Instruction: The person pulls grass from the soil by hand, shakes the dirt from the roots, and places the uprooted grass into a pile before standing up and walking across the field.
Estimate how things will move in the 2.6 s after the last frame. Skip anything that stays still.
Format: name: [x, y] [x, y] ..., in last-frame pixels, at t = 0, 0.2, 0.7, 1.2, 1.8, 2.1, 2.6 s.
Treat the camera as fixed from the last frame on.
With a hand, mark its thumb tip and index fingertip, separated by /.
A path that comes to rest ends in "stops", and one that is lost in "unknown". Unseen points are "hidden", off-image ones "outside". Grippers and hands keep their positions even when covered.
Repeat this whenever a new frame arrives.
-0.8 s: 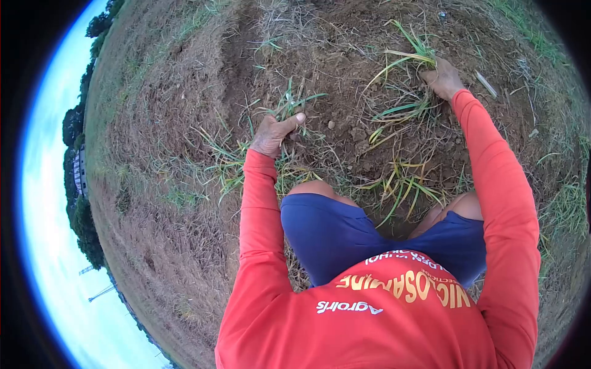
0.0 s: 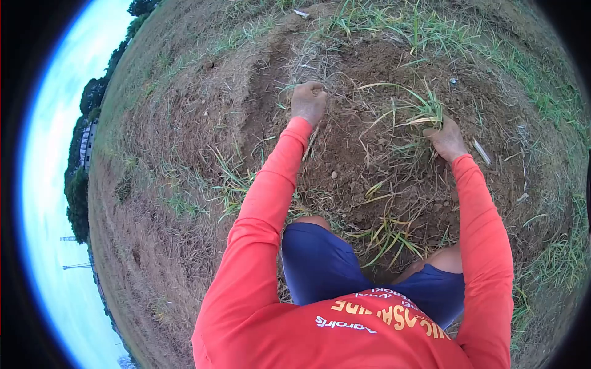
bunch of long green grass: [428, 113] [427, 120] [427, 118] [428, 117] [453, 107] [490, 147] hidden
left hand: [328, 100]/[323, 90] [301, 91]/[292, 85] [294, 86]/[287, 87] [306, 64]/[308, 65] [318, 75]/[324, 74] [389, 96]/[397, 99] [560, 306]/[554, 295]
right hand: [425, 131]/[429, 118] [431, 136]/[436, 122] [431, 136]/[436, 122] [430, 135]/[435, 121] [437, 124]/[440, 112] [476, 146]/[468, 141] unknown

